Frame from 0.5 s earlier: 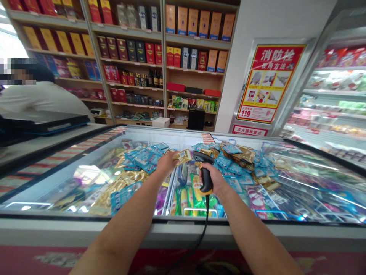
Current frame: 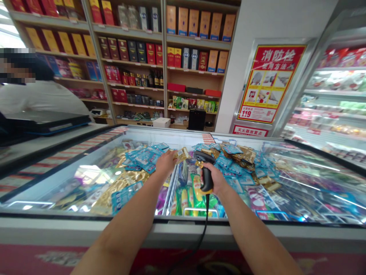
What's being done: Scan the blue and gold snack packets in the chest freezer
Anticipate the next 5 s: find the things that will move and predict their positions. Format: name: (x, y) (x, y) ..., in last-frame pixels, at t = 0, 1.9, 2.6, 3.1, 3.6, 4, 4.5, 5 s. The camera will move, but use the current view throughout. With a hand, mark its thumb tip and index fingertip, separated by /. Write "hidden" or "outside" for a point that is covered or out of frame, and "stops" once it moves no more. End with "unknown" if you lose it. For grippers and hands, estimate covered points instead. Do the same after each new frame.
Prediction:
black and yellow barcode scanner: (206, 170) (208, 169) (216, 165) (212, 167) stops
gold snack packet: hidden (206, 159) (206, 159) (205, 158) (190, 150) (188, 152) (188, 152) (173, 150)
left hand: (176, 159)/(177, 153) (164, 174)/(172, 164) (168, 157)/(170, 154) (202, 165)/(196, 159) (178, 154)/(179, 152) (177, 155)/(179, 152) (177, 155)/(179, 152) (163, 154)/(166, 150)
right hand: (202, 165)/(201, 170) (206, 162)/(206, 167) (214, 160)/(214, 163) (211, 161)/(211, 165) unknown

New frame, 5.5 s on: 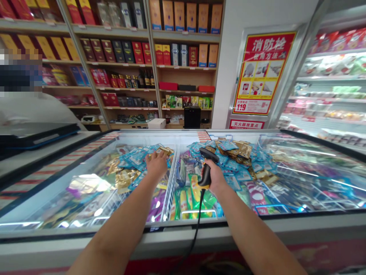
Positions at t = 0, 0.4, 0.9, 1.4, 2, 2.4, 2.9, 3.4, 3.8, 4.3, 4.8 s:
blue snack packet: (195, 147) (197, 147) (194, 147) (187, 148) (187, 150) (187, 150) (173, 153) (163, 151) (167, 155) stops
blue snack packet: hidden hidden hidden hidden hidden hidden (197, 148) (197, 148) (198, 147) (194, 151) (186, 151)
left hand: (166, 161)/(170, 158) (196, 150)/(188, 144) (186, 149)/(186, 149) (181, 151)/(181, 151) (181, 152)/(182, 152) (182, 152)/(182, 152) (168, 153)/(166, 143) (172, 158)/(175, 152) (198, 150)/(192, 143) (189, 152)/(187, 149) (181, 154)/(181, 150)

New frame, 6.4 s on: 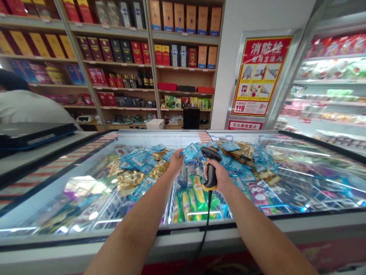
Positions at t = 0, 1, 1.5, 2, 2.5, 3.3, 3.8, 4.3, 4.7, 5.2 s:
blue snack packet: (190, 152) (168, 155) (168, 155) (168, 155) (168, 155) (168, 155) (168, 155) hidden hidden hidden
blue snack packet: hidden hidden hidden (195, 161) (198, 161) (189, 153) (190, 154) (177, 154) (168, 153) (171, 159)
left hand: (184, 155)/(185, 150) (197, 163)/(198, 157) (196, 163)/(197, 163) (196, 165)/(191, 159) (199, 168)/(195, 157) (186, 157)/(185, 156) (186, 157)/(185, 154) (174, 158)/(174, 148) (186, 157)/(182, 154) (201, 149)/(195, 146)

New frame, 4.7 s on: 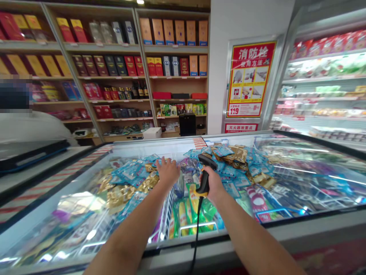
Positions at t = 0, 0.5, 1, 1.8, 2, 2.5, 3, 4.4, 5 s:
blue snack packet: (193, 154) (196, 153) (194, 150) (192, 159) (193, 159) (192, 159) (189, 157) (168, 167) (168, 167)
left hand: (179, 166)/(176, 163) (196, 156)/(189, 153) (189, 156)/(189, 158) (186, 161)/(187, 160) (186, 161)/(187, 160) (185, 162)/(187, 160) (182, 161)/(183, 160) (195, 162)/(194, 160) (192, 166)/(193, 158)

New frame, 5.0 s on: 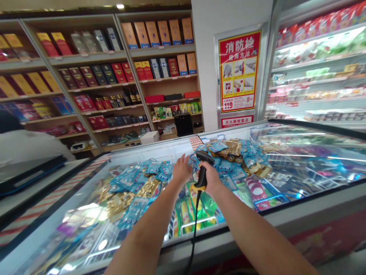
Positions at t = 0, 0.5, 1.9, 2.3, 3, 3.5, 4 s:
black and yellow barcode scanner: (202, 170) (203, 171) (200, 173) (200, 174) (202, 173) (207, 167) (222, 161)
blue snack packet: (193, 161) (191, 163) (178, 160) (178, 160) (159, 165) (149, 166) (149, 166)
left hand: (190, 165)/(190, 158) (190, 168)/(185, 161) (177, 165)/(175, 159) (177, 164)/(174, 159) (154, 170)/(155, 163) (167, 170)/(168, 167) (160, 169)/(162, 165)
right hand: (200, 163)/(201, 167) (200, 164)/(201, 167) (197, 166)/(198, 171) (197, 167)/(197, 171) (199, 166)/(199, 170) (207, 160)/(206, 164) (224, 154)/(221, 155)

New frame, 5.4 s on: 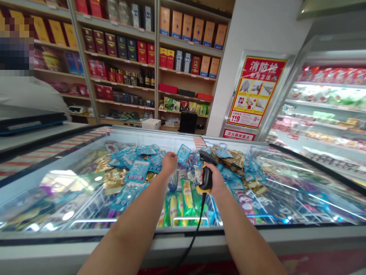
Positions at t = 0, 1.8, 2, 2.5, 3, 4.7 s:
black and yellow barcode scanner: (206, 171) (209, 170) (219, 168) (216, 169) (212, 169) (207, 172)
blue snack packet: (184, 154) (156, 154) (162, 160) (162, 160) (162, 160) hidden
blue snack packet: hidden hidden (199, 160) (203, 163) (189, 156) (157, 150)
left hand: (177, 157)/(177, 156) (162, 151)/(157, 144) (191, 159)/(193, 156) (203, 164)/(204, 164) (182, 158)/(179, 152) (160, 154)/(152, 146)
right hand: (206, 164)/(205, 168) (209, 163)/(208, 166) (220, 161)/(219, 164) unknown

